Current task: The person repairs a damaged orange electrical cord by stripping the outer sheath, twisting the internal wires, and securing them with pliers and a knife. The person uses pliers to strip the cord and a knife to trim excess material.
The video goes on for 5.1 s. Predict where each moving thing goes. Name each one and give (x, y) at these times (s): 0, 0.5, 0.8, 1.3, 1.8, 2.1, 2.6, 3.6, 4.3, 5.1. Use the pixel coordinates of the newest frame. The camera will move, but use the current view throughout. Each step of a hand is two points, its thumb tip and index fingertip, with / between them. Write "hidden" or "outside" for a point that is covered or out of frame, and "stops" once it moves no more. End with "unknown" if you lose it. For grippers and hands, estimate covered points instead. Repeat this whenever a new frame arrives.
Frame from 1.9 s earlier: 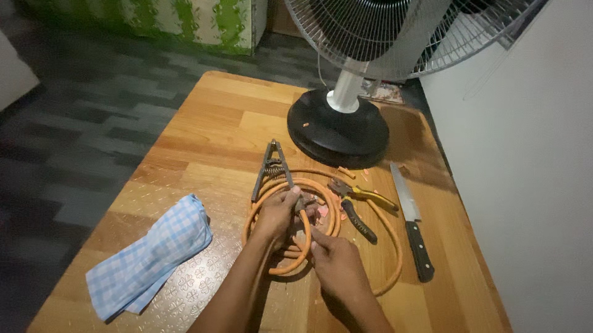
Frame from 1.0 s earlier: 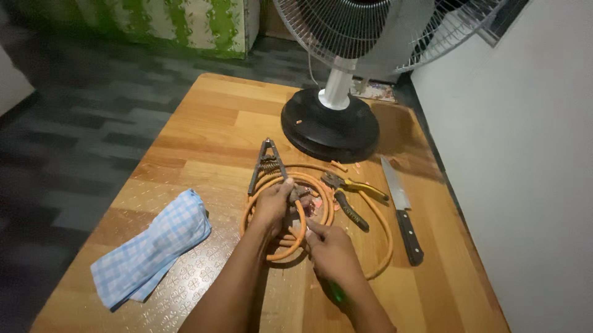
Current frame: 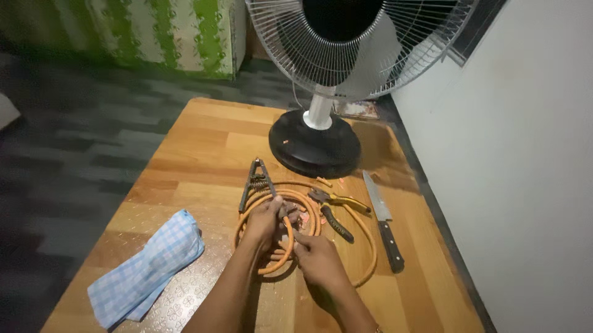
green-handled screwdriver: (310, 274) (308, 274) (308, 270) (311, 262) (333, 213) stops
left hand: (280, 196)/(287, 206) (278, 202)/(288, 211) (280, 195)/(285, 212) (277, 197)/(289, 205) (289, 204)/(291, 208) (290, 205)/(292, 204) (274, 198)/(288, 199) stops
right hand: (297, 247)/(288, 236) (296, 247)/(291, 235) (292, 235)/(285, 222) (306, 259)/(304, 248) (322, 203)/(324, 193) (321, 203)/(322, 189) (296, 208)/(288, 203) (301, 198)/(296, 212) (305, 198)/(295, 213) (296, 205)/(285, 210)

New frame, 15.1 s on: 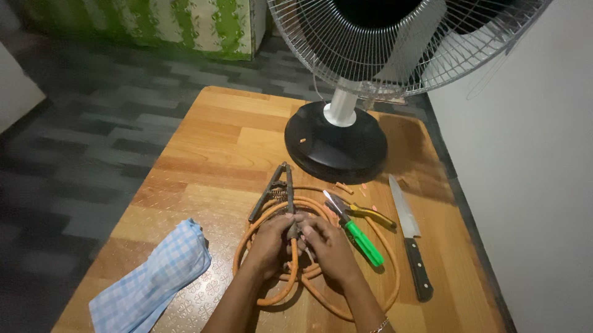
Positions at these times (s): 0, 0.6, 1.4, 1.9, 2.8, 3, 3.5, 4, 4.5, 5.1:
green-handled screwdriver: (356, 231) (356, 231) (356, 231) (356, 231) (356, 231) (356, 231) (356, 231) (356, 231) (356, 229) (364, 200)
right hand: (304, 227)/(297, 224) (305, 221)/(297, 230) (304, 228)/(298, 222) (305, 224)/(297, 229) (305, 228)/(297, 226) (307, 228)/(300, 228) (305, 224)/(298, 225) (308, 223)/(308, 219) (344, 229)/(356, 214) (370, 210)/(366, 192)

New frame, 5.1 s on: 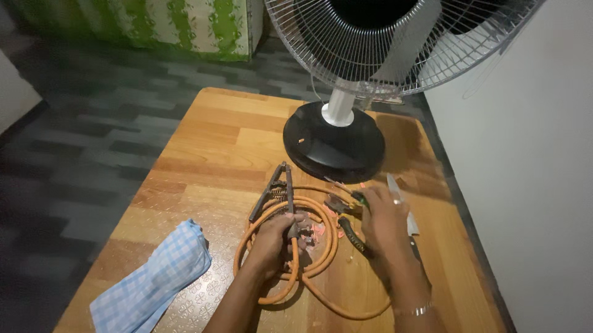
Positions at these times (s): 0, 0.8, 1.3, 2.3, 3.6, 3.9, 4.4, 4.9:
yellow and black pliers: (349, 214) (349, 214) (348, 212) (366, 212) (340, 221) stops
right hand: (367, 207)/(363, 191) (356, 197)/(353, 185) (344, 236)/(355, 222) (361, 224)/(355, 229) (354, 236)/(348, 211) (353, 237)/(347, 211) (352, 238)/(344, 210) (344, 240)/(345, 217)

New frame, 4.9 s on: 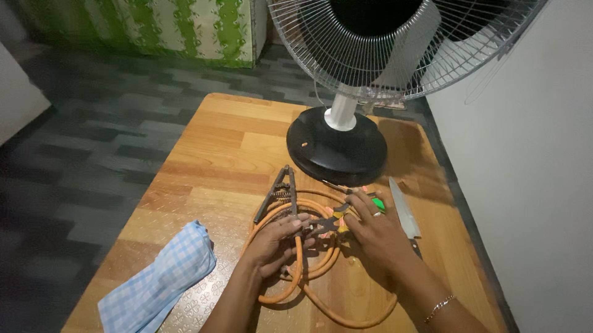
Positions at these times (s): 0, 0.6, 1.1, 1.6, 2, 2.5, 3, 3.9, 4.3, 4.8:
yellow and black pliers: (340, 222) (341, 222) (341, 223) (339, 225) (341, 233) (343, 235) (344, 236) (339, 227) stops
right hand: (348, 242)/(348, 219) (342, 238)/(343, 210) (343, 245)/(342, 216) (354, 233)/(348, 225) (352, 259)/(349, 249) (363, 250)/(358, 252) (365, 252)/(359, 254) (360, 248)/(344, 225) (353, 233)/(345, 217) (355, 239)/(348, 211)

